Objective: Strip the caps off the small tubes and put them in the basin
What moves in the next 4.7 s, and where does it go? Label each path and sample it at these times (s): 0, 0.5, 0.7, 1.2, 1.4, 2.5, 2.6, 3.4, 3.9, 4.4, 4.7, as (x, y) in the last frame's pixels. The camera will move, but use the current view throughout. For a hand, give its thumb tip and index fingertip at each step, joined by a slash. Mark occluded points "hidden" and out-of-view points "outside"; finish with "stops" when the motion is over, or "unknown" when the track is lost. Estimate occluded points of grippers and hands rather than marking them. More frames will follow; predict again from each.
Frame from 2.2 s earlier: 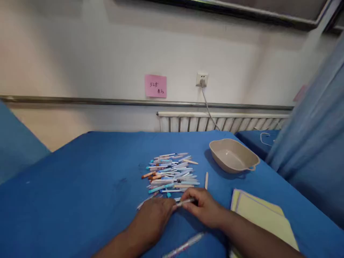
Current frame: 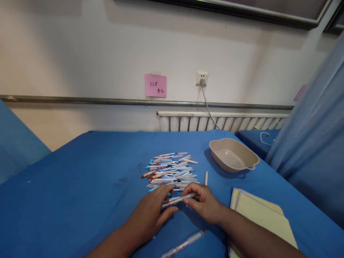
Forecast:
clear pen with pink pattern: (183, 244) (183, 244) (183, 244) (183, 244) (183, 244) (183, 244) (183, 244) (183, 244) (179, 235) (178, 203) (178, 204)
translucent pen with frosted grip: (183, 199) (192, 190) (194, 188) (196, 187) (195, 188) (188, 209) (191, 219) (191, 230) (190, 222) (190, 214) (190, 214)
left hand: (175, 207)/(178, 191) (167, 195)/(166, 202) (164, 193)/(162, 200) (163, 191)/(162, 198) (167, 195)/(173, 194) (171, 202)/(171, 207) (172, 203)/(172, 207) (172, 208)/(173, 206) (176, 214)/(178, 215) (175, 208)/(176, 210) (177, 210)/(174, 213)
right hand: (184, 201)/(184, 200) (188, 193)/(188, 192) (190, 189)/(190, 189) (191, 188)/(192, 188) (189, 189)/(191, 189) (188, 202)/(188, 201) (189, 199)/(189, 199) (190, 225)/(188, 218) (190, 244)/(187, 235) (187, 198)/(187, 204) (183, 202)/(185, 207)

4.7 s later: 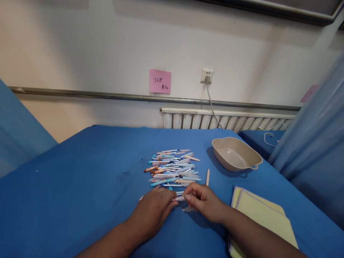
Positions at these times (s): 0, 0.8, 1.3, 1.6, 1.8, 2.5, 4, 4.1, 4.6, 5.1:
left hand: (178, 203)/(175, 206) (177, 202)/(172, 206) (176, 201)/(174, 203) (175, 198)/(172, 203) (174, 198)/(172, 202) (173, 198)/(171, 202) (173, 190)/(178, 176) (172, 187)/(177, 173) (168, 186)/(175, 171) (168, 197)/(171, 177)
right hand: (185, 196)/(186, 201) (184, 199)/(184, 194) (188, 191)/(184, 184) (189, 193)/(187, 176) (186, 190)/(185, 196) (190, 187)/(190, 190) (179, 193)/(173, 178) (179, 188)/(173, 175) (175, 183)/(170, 172) (179, 177)/(179, 176)

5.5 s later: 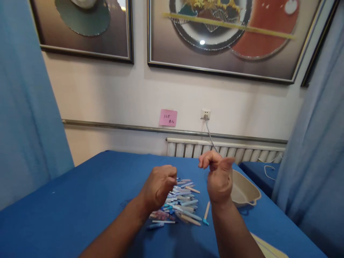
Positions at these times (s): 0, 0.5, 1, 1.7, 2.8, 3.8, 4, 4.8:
white pen refill: (164, 221) (164, 221) (164, 221) (164, 221) (164, 221) (170, 226) (191, 206) (204, 202)
light blue pen cap: (156, 226) (156, 226) (156, 226) (156, 226) (156, 226) (156, 226) (156, 226) (157, 235)
left hand: (174, 179)/(174, 192) (142, 152)/(151, 169) (149, 153)/(157, 171) (157, 154)/(162, 172) (171, 200)/(167, 206) (156, 204)/(153, 211) (159, 210)/(155, 217) (160, 240)/(160, 234)
right hand: (234, 161)/(205, 170) (229, 155)/(216, 168) (226, 155)/(214, 169) (224, 156)/(212, 170) (176, 197)/(178, 204) (183, 233)/(176, 235) (188, 217)/(184, 208) (204, 199)/(199, 202)

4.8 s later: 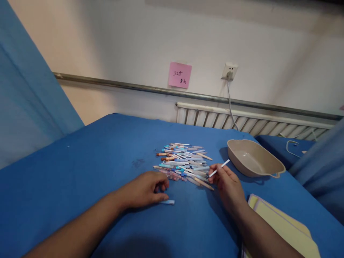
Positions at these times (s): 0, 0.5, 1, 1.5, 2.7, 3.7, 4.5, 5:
white pen refill: (219, 168) (225, 163) (222, 164) (220, 165) (217, 167) (212, 171) (217, 168) (215, 168)
frosted pen grip tube: hidden hidden hidden (197, 189) (193, 184) (190, 186) stops
light blue pen cap: (167, 202) hidden hidden hidden hidden hidden (179, 193) (179, 193)
left hand: (168, 197)/(168, 191) (190, 185)/(193, 186) (195, 183)/(197, 183) (192, 190)/(193, 192) (193, 189)/(194, 188) (186, 189)/(186, 187) (185, 179)/(186, 178) (188, 182)/(190, 185)
right hand: (218, 165)/(211, 168) (220, 159)/(213, 165) (217, 161)/(209, 167) (217, 161)/(209, 167) (216, 163)/(207, 169) (208, 166)/(201, 178) (213, 163)/(204, 173) (212, 164)/(203, 174)

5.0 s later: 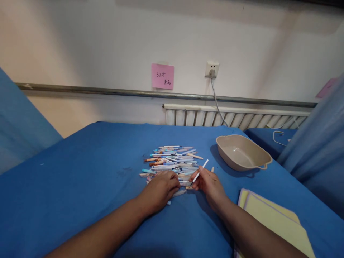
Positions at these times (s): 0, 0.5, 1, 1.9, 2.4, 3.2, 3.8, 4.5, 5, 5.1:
white pen refill: (200, 171) (199, 173) (200, 171) (195, 175) (195, 178) (191, 184) (190, 182) (197, 175) (202, 171) (203, 171)
frosted pen grip tube: (180, 193) (180, 193) (180, 193) (180, 193) (180, 193) (180, 193) (180, 193) (178, 194) (174, 177) (174, 177)
left hand: (178, 189)/(180, 191) (176, 188)/(179, 187) (181, 183)/(177, 184) (184, 186)/(177, 187) (179, 183)/(177, 180) (181, 187)/(180, 189) (181, 188)/(182, 184) (179, 199)/(179, 197) (176, 178)/(179, 178) (175, 180)/(180, 178)
right hand: (199, 166)/(192, 178) (198, 168)/(191, 181) (200, 167)/(193, 173) (194, 172)/(190, 177) (194, 177)/(191, 179) (188, 184)/(184, 185) (190, 181)/(187, 182) (198, 174)/(197, 175) (204, 167)/(203, 174) (205, 168)/(203, 173)

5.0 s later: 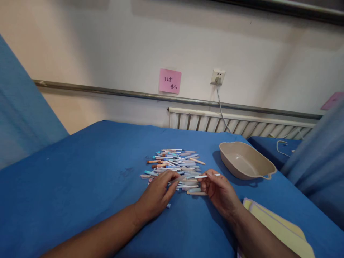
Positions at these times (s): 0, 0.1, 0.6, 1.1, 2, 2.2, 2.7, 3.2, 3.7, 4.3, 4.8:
white pen refill: (206, 176) (206, 176) (207, 176) (205, 178) (186, 189) (189, 189) (188, 179) (179, 169) (180, 169) (161, 159) (152, 158)
frosted pen grip tube: (177, 180) (177, 180) (178, 181) (181, 182) (178, 190) (180, 190) (181, 188) (177, 182) (176, 180) (158, 171) (149, 169)
light blue pen cap: (168, 206) (168, 206) (168, 206) (168, 206) (168, 206) (168, 206) (168, 206) (168, 206) (168, 206) (168, 206) (161, 207)
left hand: (179, 182)/(182, 182) (179, 183)/(183, 182) (179, 185)/(183, 182) (179, 188)/(184, 183) (184, 193)/(191, 187) (184, 192)/(193, 183) (185, 189)/(186, 191) (179, 177)/(182, 180) (181, 177)/(181, 179) (162, 171)/(163, 167) (154, 168)/(154, 166)
right hand: (209, 172)/(207, 179) (209, 173)/(207, 178) (209, 173)/(207, 178) (206, 175)/(204, 180) (196, 188)/(187, 179) (201, 184)/(189, 173) (220, 163)/(210, 164) (205, 176)/(202, 176) (208, 179)/(206, 181) (179, 206)/(174, 205) (179, 206)/(171, 206)

